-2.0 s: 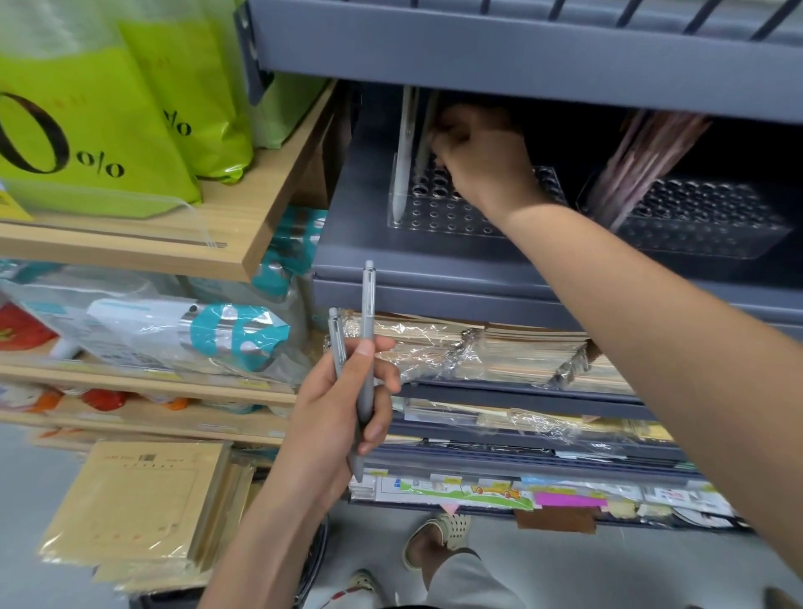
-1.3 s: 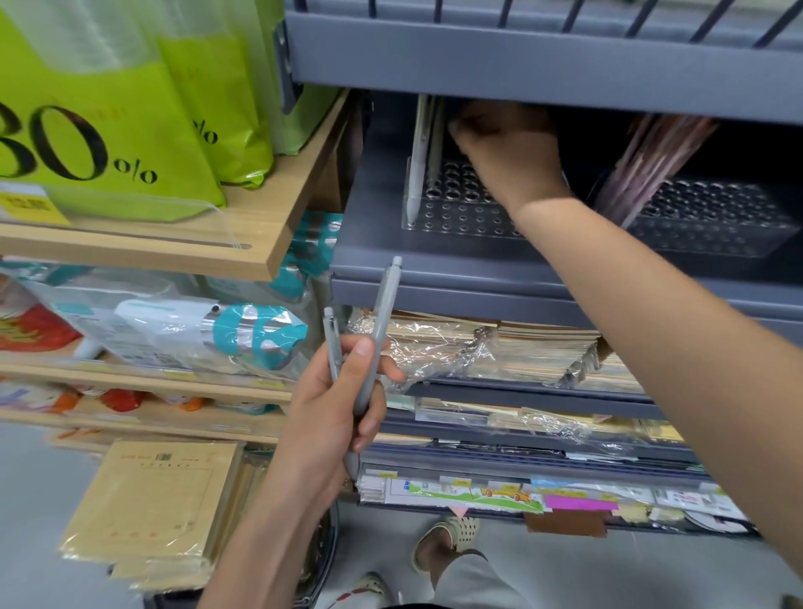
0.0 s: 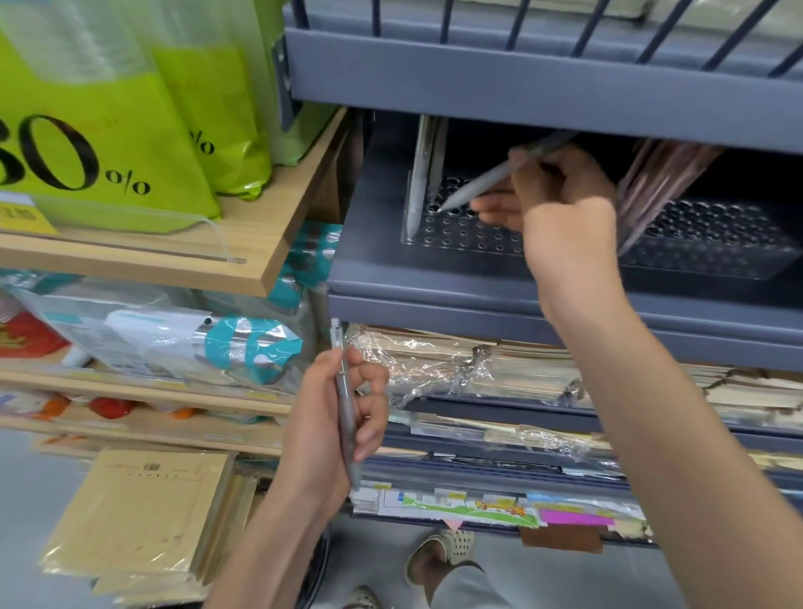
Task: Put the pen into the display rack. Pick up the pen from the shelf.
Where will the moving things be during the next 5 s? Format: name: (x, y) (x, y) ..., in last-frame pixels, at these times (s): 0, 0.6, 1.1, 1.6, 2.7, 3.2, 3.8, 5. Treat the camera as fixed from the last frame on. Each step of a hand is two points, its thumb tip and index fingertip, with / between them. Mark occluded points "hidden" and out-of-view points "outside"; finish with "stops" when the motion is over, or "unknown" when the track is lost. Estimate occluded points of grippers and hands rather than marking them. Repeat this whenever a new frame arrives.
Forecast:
grey pen: (502, 172) (441, 161) (441, 161) (441, 161) hidden hidden hidden hidden
grey pen: (345, 402) (348, 388) (359, 371) (400, 343) (449, 164) (442, 171) (438, 170) hidden
left hand: (341, 349)/(363, 368) (345, 363)/(376, 344) (358, 373)/(362, 358) (396, 369)/(398, 355) (406, 302)/(394, 270) (406, 301)/(395, 269) (405, 304)/(395, 270) outside
right hand: (517, 159)/(514, 163) (445, 150)/(459, 145) (450, 145)/(465, 142) (417, 292)/(421, 296) (452, 147)/(461, 152) (444, 162)/(450, 165) (443, 164)/(448, 166) outside

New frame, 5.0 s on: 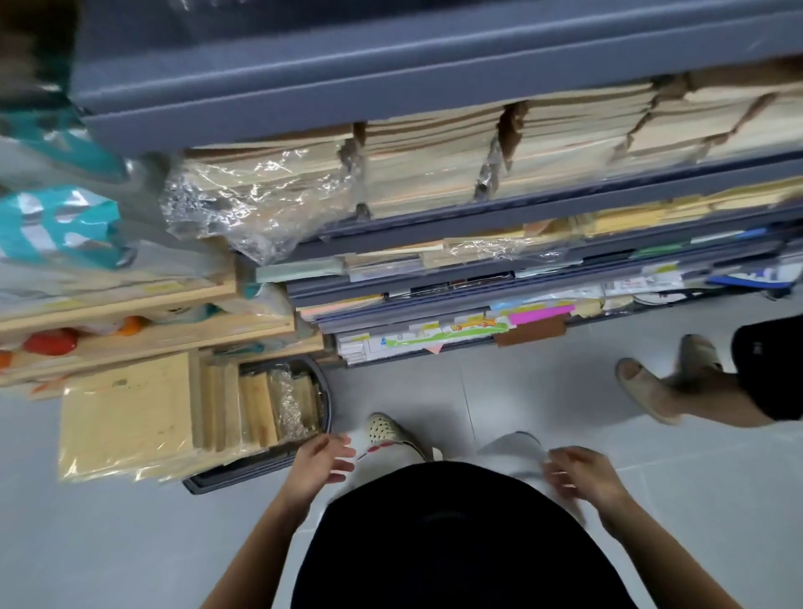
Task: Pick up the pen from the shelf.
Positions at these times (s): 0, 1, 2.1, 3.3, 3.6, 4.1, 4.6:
left hand: (341, 444)/(348, 447) outside outside outside outside outside outside
right hand: (554, 463)/(552, 473) outside outside outside outside outside outside

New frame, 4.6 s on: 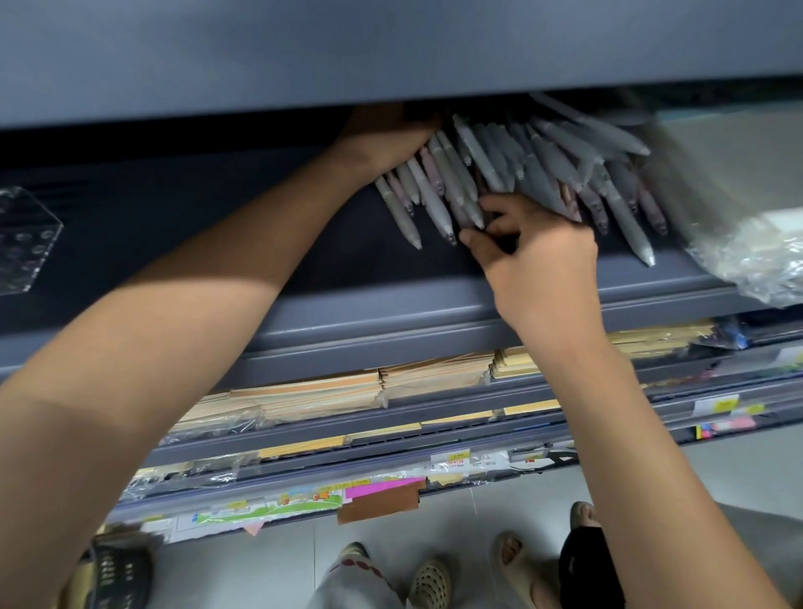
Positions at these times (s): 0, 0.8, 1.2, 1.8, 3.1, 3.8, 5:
bunch of grey and pink pens: (427, 185) (425, 186) (421, 184) (415, 181) (432, 198) (461, 201) (480, 204)
grey pen: (478, 154) (478, 154) (478, 154) (478, 154) (478, 154) (478, 154) (519, 169)
right hand: (469, 226)/(482, 198) (445, 245)/(467, 197) (456, 240)/(475, 193) (457, 234)/(472, 203) (508, 211)/(516, 211) (557, 246)/(544, 221) (550, 255)/(549, 223)

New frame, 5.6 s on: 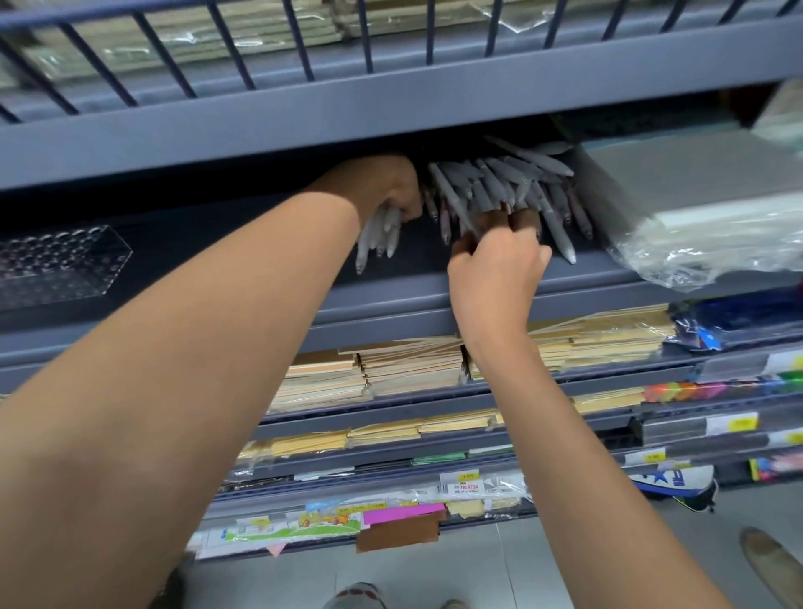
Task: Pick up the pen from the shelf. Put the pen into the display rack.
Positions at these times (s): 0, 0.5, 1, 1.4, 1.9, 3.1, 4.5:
bunch of grey and pink pens: (381, 224) (371, 212) (348, 218) (331, 218) (262, 289) outside outside
grey pen: (454, 201) (453, 200) (451, 199) (450, 188) (447, 246) outside outside
pink pen: hidden hidden hidden hidden (255, 374) outside outside
left hand: (401, 215)/(389, 227) (373, 208)/(378, 192) (350, 233)/(334, 250) (352, 231)/(340, 239) (295, 314)/(297, 303) outside outside
right hand: (476, 242)/(481, 245) (472, 237)/(481, 223) (473, 235)/(481, 225) (478, 232)/(477, 224) (438, 295)/(443, 291) outside outside

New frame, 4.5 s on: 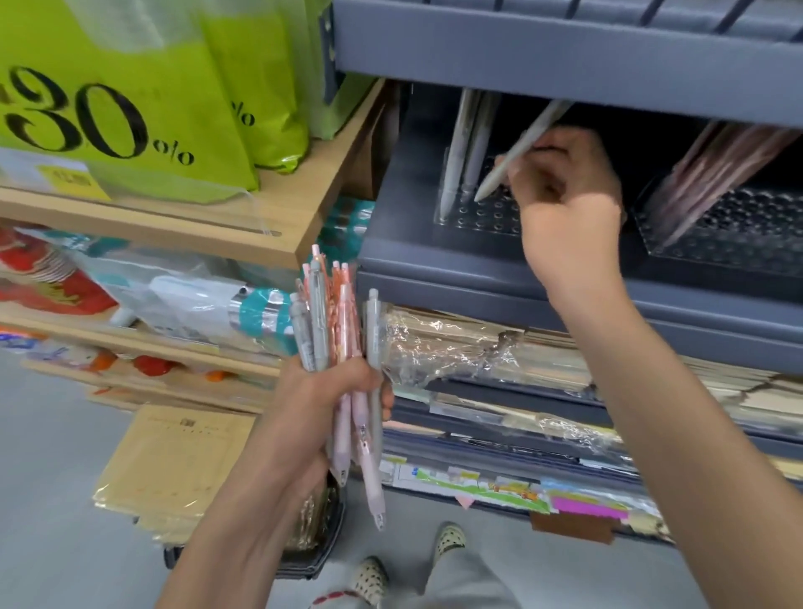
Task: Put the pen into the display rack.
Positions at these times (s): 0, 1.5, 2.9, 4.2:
bunch of grey and pink pens: (340, 364) (349, 361) (386, 374) (426, 397)
grey pen: (523, 147) (478, 164) stops
grey pen: (374, 370) (388, 366) (538, 134) (501, 142)
pink pen: (368, 455) (369, 458) (410, 475) (433, 510)
left hand: (383, 388)/(377, 348) (390, 388)/(388, 367) (430, 405)/(430, 370) (465, 441)/(489, 403)
right hand: (519, 163)/(536, 142) (469, 203)/(468, 225) (581, 137)/(563, 123) (457, 319)/(457, 319)

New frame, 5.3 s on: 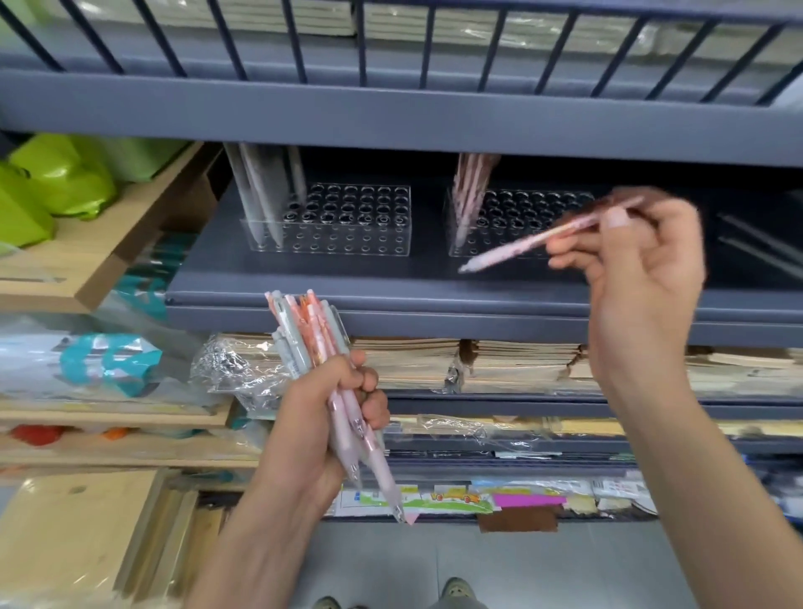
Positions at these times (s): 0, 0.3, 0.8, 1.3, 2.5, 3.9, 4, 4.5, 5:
bunch of grey and pink pens: (329, 377) (347, 376) (349, 388) (344, 386) (335, 354) (348, 400) (346, 399) (323, 401) (301, 403)
pink pen: (550, 235) (554, 177) (490, 187) (486, 191) (486, 191) hidden hidden hidden hidden
pink pen: (375, 458) (399, 459) (402, 469) (400, 461) (521, 373) (482, 203) (480, 202) (488, 202) (493, 197)
left hand: (369, 385)/(364, 363) (389, 384)/(386, 358) (391, 395)/(386, 368) (388, 390)/(381, 366) (378, 348)/(370, 325) (387, 386)/(381, 371) (385, 386)/(379, 372) (365, 388)/(359, 371) (349, 394)/(345, 384)
right hand: (611, 213)/(612, 202) (606, 171)/(607, 146) (504, 147)/(495, 157) (515, 152)/(508, 153) (525, 450)/(531, 443) (485, 209)/(484, 208) (477, 209)/(481, 204) (487, 204)/(492, 204) (490, 214)/(492, 216)

